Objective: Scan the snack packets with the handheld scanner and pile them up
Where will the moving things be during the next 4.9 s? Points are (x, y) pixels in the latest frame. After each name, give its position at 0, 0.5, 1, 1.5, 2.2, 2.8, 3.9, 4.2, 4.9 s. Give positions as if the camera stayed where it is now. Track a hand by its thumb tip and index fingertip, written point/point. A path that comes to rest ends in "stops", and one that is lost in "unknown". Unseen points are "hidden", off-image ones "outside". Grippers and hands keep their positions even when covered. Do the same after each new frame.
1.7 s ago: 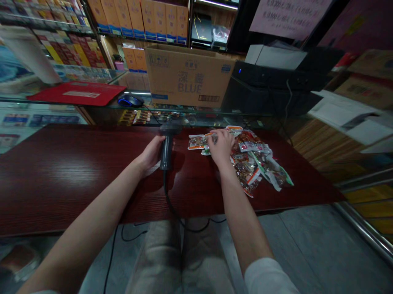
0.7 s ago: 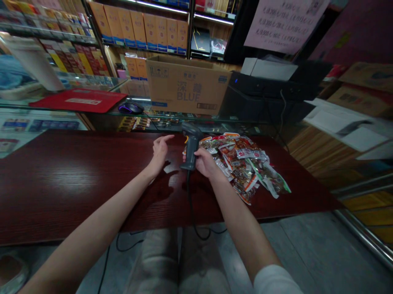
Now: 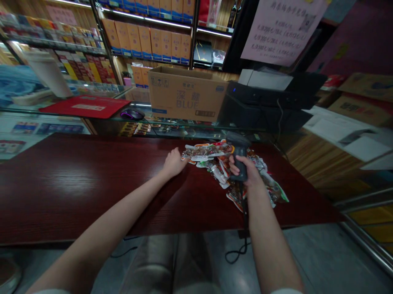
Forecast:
black handheld barcode scanner: (239, 155) (234, 159) (229, 160) (218, 163) (210, 168) (221, 162) (218, 163) (217, 164) (230, 172)
clear snack packet with orange trim: (191, 152) (189, 150) (179, 158) (173, 151) (175, 151) (148, 150) (135, 155) stops
clear snack packet with orange trim: hidden (188, 162) (188, 162) (188, 162) (188, 162) (188, 162) (183, 152) stops
left hand: (189, 159)/(181, 151) (183, 159)/(179, 157) (183, 154)/(180, 151) (176, 147)/(175, 141) (177, 144)/(179, 140) (152, 146)/(145, 140) (184, 161)/(179, 151) (187, 159)/(180, 152) (187, 160)/(181, 151)
right hand: (235, 157)/(232, 158) (233, 156)/(227, 163) (227, 159)/(224, 163) (215, 165)/(213, 165) (204, 174)/(203, 172) (217, 163)/(214, 163) (216, 163)/(214, 164) (213, 164)/(212, 165) (224, 174)/(225, 176)

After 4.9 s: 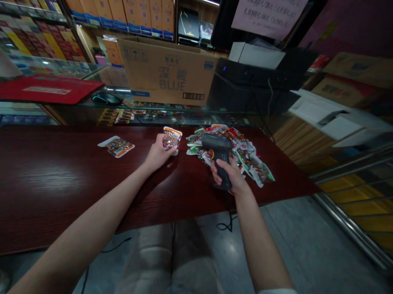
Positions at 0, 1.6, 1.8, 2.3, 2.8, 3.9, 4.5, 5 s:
black handheld barcode scanner: (221, 158) (233, 173) (231, 173) (230, 173) (232, 176) (235, 175) stops
clear snack packet with orange trim: (171, 140) (129, 147) stops
clear snack packet with green trim: (196, 137) (198, 143) (199, 143) (197, 141) (207, 154) (162, 148) (135, 141) (135, 141)
clear snack packet with green trim: hidden hidden hidden hidden hidden (195, 144) (195, 144) (187, 145)
left hand: (176, 148)/(168, 139) (195, 152)/(190, 140) (199, 144)/(191, 141) (193, 148)/(190, 140) (196, 148)/(197, 141) (159, 138)/(150, 123) (186, 143)/(181, 133) (183, 151)/(175, 143)
right hand: (215, 160)/(216, 162) (230, 174)/(225, 172) (229, 173)/(224, 171) (228, 174)/(223, 171) (229, 176)/(221, 172) (231, 177)/(224, 171) stops

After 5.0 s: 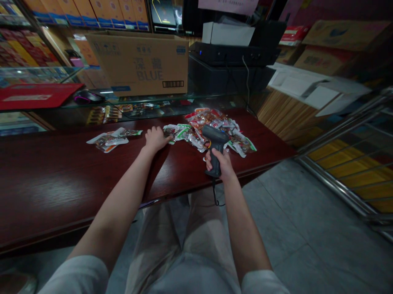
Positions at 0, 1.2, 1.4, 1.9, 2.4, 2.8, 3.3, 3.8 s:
clear snack packet with green trim: (173, 131) (178, 126) (151, 129) (130, 136) (136, 132) stops
clear snack packet with green trim: (184, 133) (184, 133) (184, 133) (184, 133) (182, 131) (174, 123) (181, 121) hidden
left hand: (172, 137)/(163, 132) (169, 122)/(171, 118) (149, 126)/(143, 118) (152, 133)/(150, 129) (185, 140)/(180, 134) (173, 124)/(167, 125) (180, 128)/(174, 128) unknown

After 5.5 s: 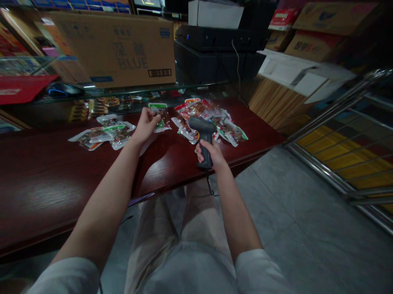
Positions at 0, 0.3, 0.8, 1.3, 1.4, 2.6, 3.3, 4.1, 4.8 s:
black handheld barcode scanner: (205, 139) (202, 140) (201, 140) (202, 139) (203, 139) (200, 141) (200, 140) (216, 133) (208, 135)
clear snack packet with green trim: (160, 117) (164, 118) (171, 122) (171, 122) (171, 122) (165, 117) (126, 127) (102, 132) (102, 132)
red snack packet: hidden hidden hidden hidden hidden (182, 109) (182, 109) (185, 110) (169, 113)
left hand: (161, 117)/(156, 111) (165, 113)/(166, 110) (174, 128)/(170, 116) (176, 127)/(173, 116) (176, 127)/(172, 117) (168, 122)/(171, 122) (130, 137)/(127, 130) (193, 118)/(188, 119) (174, 122)/(165, 116)
right hand: (199, 140)/(200, 141) (197, 140)/(199, 144) (196, 141)/(197, 144) (196, 141)/(200, 145) (196, 141)/(200, 145) (195, 143)/(196, 144) (196, 141)/(194, 142) (226, 128)/(207, 131) (215, 131)/(201, 134)

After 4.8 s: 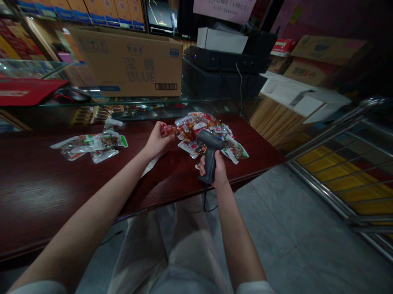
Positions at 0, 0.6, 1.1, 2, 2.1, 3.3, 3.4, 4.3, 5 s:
black handheld barcode scanner: (210, 152) (207, 153) (195, 151) (187, 154) (187, 154) (191, 152) (191, 152) (195, 150) (194, 150)
red snack packet: (173, 130) (166, 127) (163, 126) hidden hidden (111, 122) (111, 124) (104, 137) (104, 137)
dark snack packet with silver ends: hidden (168, 163) (168, 163) (168, 163) (168, 163) (168, 163) (168, 163) (169, 162) (160, 138)
left hand: (176, 136)/(168, 129) (166, 140)/(164, 127) (164, 136)/(160, 124) unknown
right hand: (217, 149)/(203, 150) (212, 151)/(200, 152) (197, 148)/(192, 154) (187, 151)/(179, 152) (187, 151)/(179, 152) (190, 149)/(182, 149) (190, 149)/(183, 149) (196, 145)/(188, 149) (195, 146)/(188, 149)

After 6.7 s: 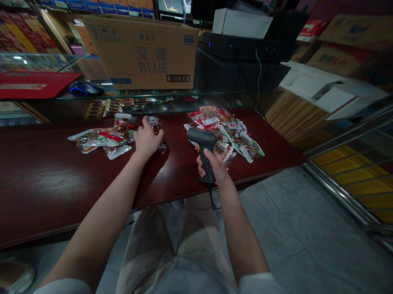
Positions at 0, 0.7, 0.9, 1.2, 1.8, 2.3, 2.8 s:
black handheld barcode scanner: (205, 151) (239, 143) (243, 145) (241, 146) (217, 140) (208, 144) (241, 147)
dark snack packet with silver ends: (156, 132) (137, 134) stops
clear snack packet with orange trim: hidden (193, 130) (199, 133) (210, 128) (179, 118) (182, 122) (159, 128)
left hand: (162, 132)/(148, 117) (170, 133)/(164, 126) (203, 135)/(198, 128) (212, 137)/(205, 132) (177, 121)/(177, 118) (178, 123)/(179, 121) (162, 126)/(160, 119)
right hand: (204, 148)/(197, 150) (245, 141)/(230, 141) (250, 142)/(235, 143) (248, 143)/(231, 143) (215, 138)/(209, 141) (204, 141)/(202, 146) (244, 143)/(231, 144)

